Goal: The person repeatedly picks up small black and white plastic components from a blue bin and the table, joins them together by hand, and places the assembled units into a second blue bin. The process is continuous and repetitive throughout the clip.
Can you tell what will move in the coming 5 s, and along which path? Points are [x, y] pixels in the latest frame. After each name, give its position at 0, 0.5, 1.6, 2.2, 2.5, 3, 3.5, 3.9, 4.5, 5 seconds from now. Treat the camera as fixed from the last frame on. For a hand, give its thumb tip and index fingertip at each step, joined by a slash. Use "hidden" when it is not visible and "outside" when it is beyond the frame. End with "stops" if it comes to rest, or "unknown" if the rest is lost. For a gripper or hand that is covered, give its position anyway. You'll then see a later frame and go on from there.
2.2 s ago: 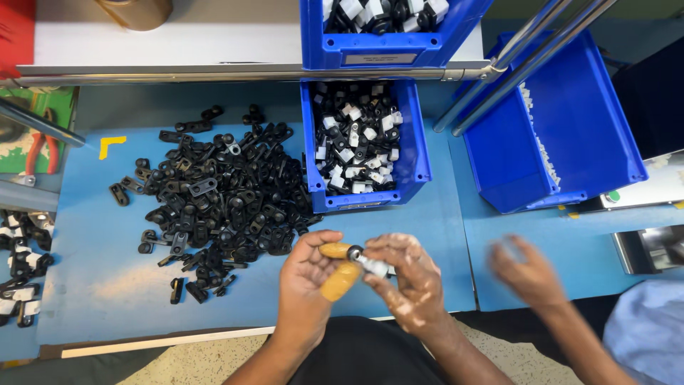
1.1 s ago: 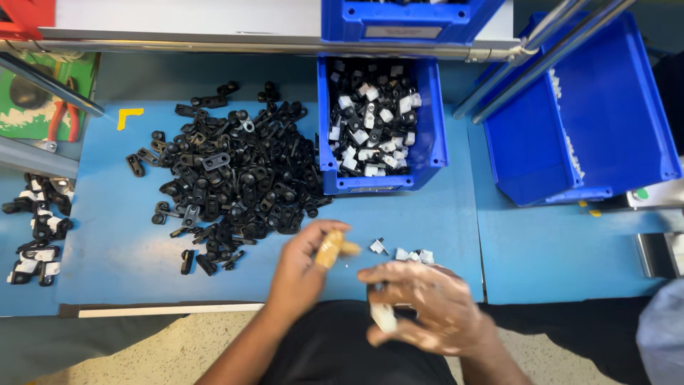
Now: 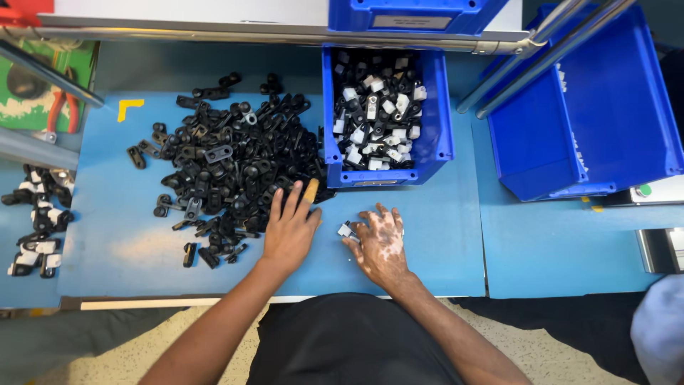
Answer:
white plastic block with pin: [344, 230] [347, 229] [366, 251] [365, 241] [362, 247] [373, 253] [374, 260] [382, 265] [401, 260] [356, 278]
black plastic link: hidden [318, 223] [349, 253] [357, 251] [354, 246] [364, 243] [367, 247] [374, 258] [377, 252] [361, 258]
left hand: [318, 222]/[317, 211] [317, 235]/[322, 219] [342, 248]/[354, 252] [349, 260]/[349, 237] [341, 254]/[349, 230] [360, 276]/[367, 253] [362, 269]/[364, 239] [354, 268]/[355, 243] [364, 261]/[356, 241] [354, 256]/[347, 241]
right hand: [344, 243]/[353, 224] [350, 234]/[344, 219] [370, 256]/[368, 244] [367, 252]/[365, 232] [362, 262]/[369, 235] [373, 266]/[382, 239] [369, 274]/[382, 250] [370, 279]/[391, 255] [376, 262]/[385, 250] [350, 290]/[364, 266]

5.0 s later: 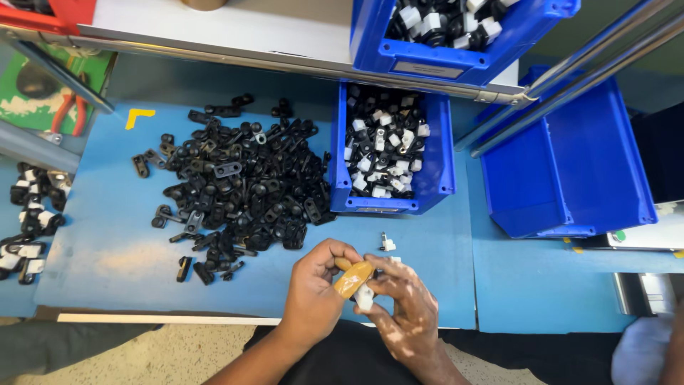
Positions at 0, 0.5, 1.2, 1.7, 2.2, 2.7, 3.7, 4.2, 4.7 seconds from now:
white plastic block with pin: [355, 259] [355, 259] [355, 259] [355, 259] [384, 251] [389, 252] [432, 256] [434, 239] [454, 240]
black plastic link: hidden hidden hidden [208, 254] [208, 254] [266, 266] [370, 274] [381, 261] [394, 261]
left hand: [362, 274]/[356, 259] [360, 284]/[362, 258] [234, 253]/[181, 240] [315, 252]/[299, 232] [277, 261]/[281, 237] [260, 268]/[256, 255] [363, 269]/[372, 276] [366, 278]/[369, 247] [369, 284]/[375, 258]
right hand: [357, 308]/[372, 284] [361, 313]/[385, 291] [362, 278]/[358, 254] [358, 272]/[356, 252] [368, 267]/[381, 253] [384, 265]/[385, 253] [389, 282]/[387, 271] [381, 280]/[390, 254] [391, 280]/[408, 260]

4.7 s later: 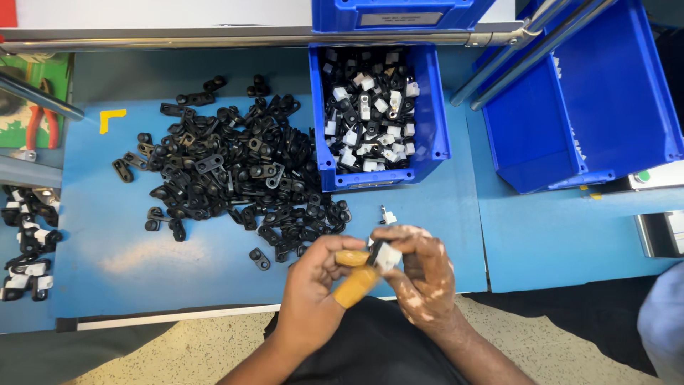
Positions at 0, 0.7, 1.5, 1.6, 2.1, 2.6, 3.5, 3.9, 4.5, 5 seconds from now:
white plastic block with pin: [388, 257] [343, 269] [404, 277] [410, 276] [392, 283] [389, 294] hidden hidden hidden hidden
black plastic link: [375, 252] [328, 247] [403, 260] [415, 256] [387, 265] [383, 278] hidden hidden hidden hidden
white plastic block with pin: hidden hidden [378, 245] [378, 245] [378, 245] [378, 245] [380, 254] [394, 236] [387, 251] [382, 266]
black plastic link: hidden hidden hidden hidden hidden hidden hidden hidden [378, 252] [366, 270]
left hand: [356, 276]/[359, 249] [338, 267]/[323, 238] [381, 259]/[378, 240] [387, 265]/[381, 241] [370, 269]/[364, 246] [350, 279]/[353, 259] [329, 256]/[334, 244] [372, 240]/[365, 222] [365, 250]/[376, 235] [364, 261]/[371, 257]
right hand: [379, 270]/[394, 247] [344, 273]/[352, 255] [382, 295]/[412, 263] [383, 295]/[413, 262] [379, 310]/[397, 270] [375, 315]/[396, 276] [377, 259]/[378, 245] [394, 240]/[396, 228] [392, 256]/[396, 241] [391, 269]/[384, 260]

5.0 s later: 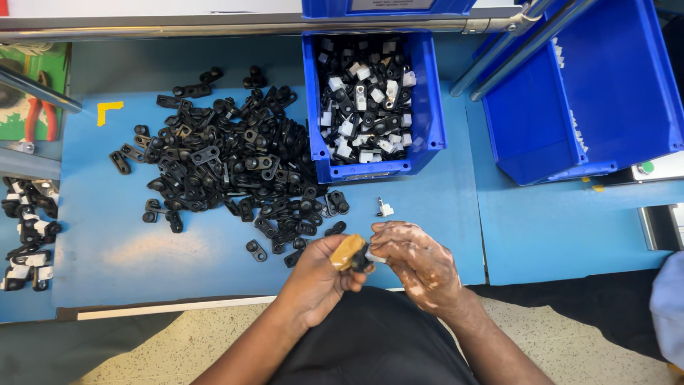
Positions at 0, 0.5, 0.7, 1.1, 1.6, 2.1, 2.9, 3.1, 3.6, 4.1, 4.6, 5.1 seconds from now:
white plastic block with pin: [375, 256] [381, 250] [375, 250] [372, 254] [389, 264] [405, 263] [376, 273] [373, 278] [381, 265] [402, 139] hidden hidden
black plastic link: [359, 260] [368, 251] [364, 251] [364, 252] [378, 257] [382, 258] [366, 260] [375, 258] [376, 253] hidden hidden hidden
white plastic block with pin: [386, 210] [386, 210] [386, 210] [386, 210] [386, 210] [386, 210] [386, 210] [386, 210] [386, 210] [386, 210] [374, 215] [377, 233]
black plastic link: hidden hidden hidden hidden hidden hidden hidden hidden hidden hidden [333, 233] [361, 242]
left hand: [357, 250]/[364, 246] [368, 268]/[368, 246] [358, 251]/[357, 228] [353, 248]/[351, 241] [365, 269]/[356, 243] [364, 270]/[351, 249] [352, 256]/[347, 238] [363, 261]/[357, 239] [349, 259]/[351, 234] [342, 241]/[345, 226] [334, 228]/[340, 210] [352, 238]/[363, 231]
right hand: [383, 257]/[376, 248] [378, 263]/[382, 234] [377, 261]/[381, 233] [364, 272]/[379, 244] [381, 272]/[394, 254] [378, 267]/[395, 258] [365, 283]/[379, 260] [359, 289]/[378, 267] [361, 284]/[385, 260] [423, 215]/[454, 181] [374, 223]/[376, 213] [380, 242]/[383, 226]

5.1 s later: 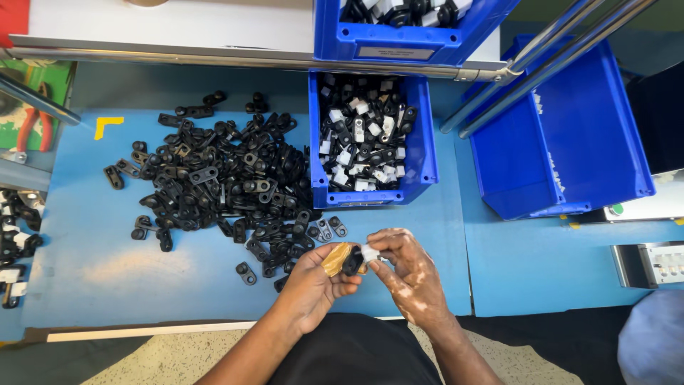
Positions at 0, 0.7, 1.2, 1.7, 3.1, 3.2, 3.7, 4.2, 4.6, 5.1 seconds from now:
white plastic block with pin: [370, 253] [366, 266] [370, 278] [386, 288] [355, 320] [354, 318] [355, 303] hidden hidden hidden
black plastic link: [353, 262] [360, 277] [364, 267] [366, 288] [356, 299] [360, 292] [356, 287] hidden hidden hidden
white plastic block with pin: [381, 250] [381, 250] [381, 250] [381, 250] [381, 250] [381, 250] [381, 250] [381, 250] [379, 252] [356, 274]
black plastic link: hidden hidden hidden hidden hidden hidden hidden hidden [352, 250] [341, 279]
left hand: [343, 257]/[355, 251] [350, 275]/[352, 257] [354, 277]/[352, 253] [351, 286]/[352, 271] [345, 288]/[338, 275] [344, 293]/[338, 277] [337, 279]/[342, 264] [339, 230]/[344, 218] [332, 270]/[349, 245] [334, 276]/[344, 265]
right hand: [372, 263]/[375, 247] [370, 273]/[367, 257] [361, 288]/[376, 267] [367, 296]/[376, 278] [338, 332]/[363, 303] [337, 332]/[365, 302] [339, 322]/[362, 292] [388, 248]/[394, 230] [369, 263]/[373, 249] [362, 280]/[363, 266]

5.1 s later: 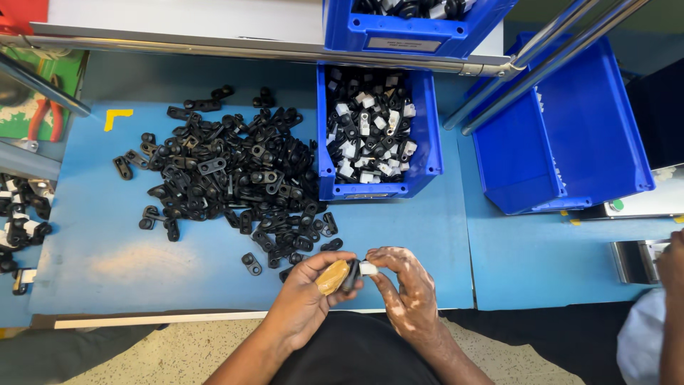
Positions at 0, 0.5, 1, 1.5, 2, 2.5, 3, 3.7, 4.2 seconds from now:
white plastic block with pin: [368, 268] [366, 276] [373, 276] [401, 279] [404, 289] [401, 283] [384, 265] [384, 285] [382, 174]
black plastic link: [351, 275] [355, 277] [366, 265] [380, 284] [388, 278] [383, 274] [367, 248] [391, 265] hidden
left hand: [343, 272]/[353, 261] [349, 280]/[352, 266] [357, 276]/[356, 248] [368, 282]/[369, 260] [374, 278]/[371, 254] [370, 277]/[360, 262] [359, 268]/[354, 248] [370, 269]/[375, 248] [319, 237]/[328, 227]
right hand: [372, 275]/[373, 261] [371, 279]/[368, 268] [364, 287]/[379, 265] [386, 291]/[403, 270] [387, 293]/[394, 279] [382, 288]/[389, 277] [368, 285]/[381, 263] [357, 298]/[393, 276] [371, 221]/[400, 192]

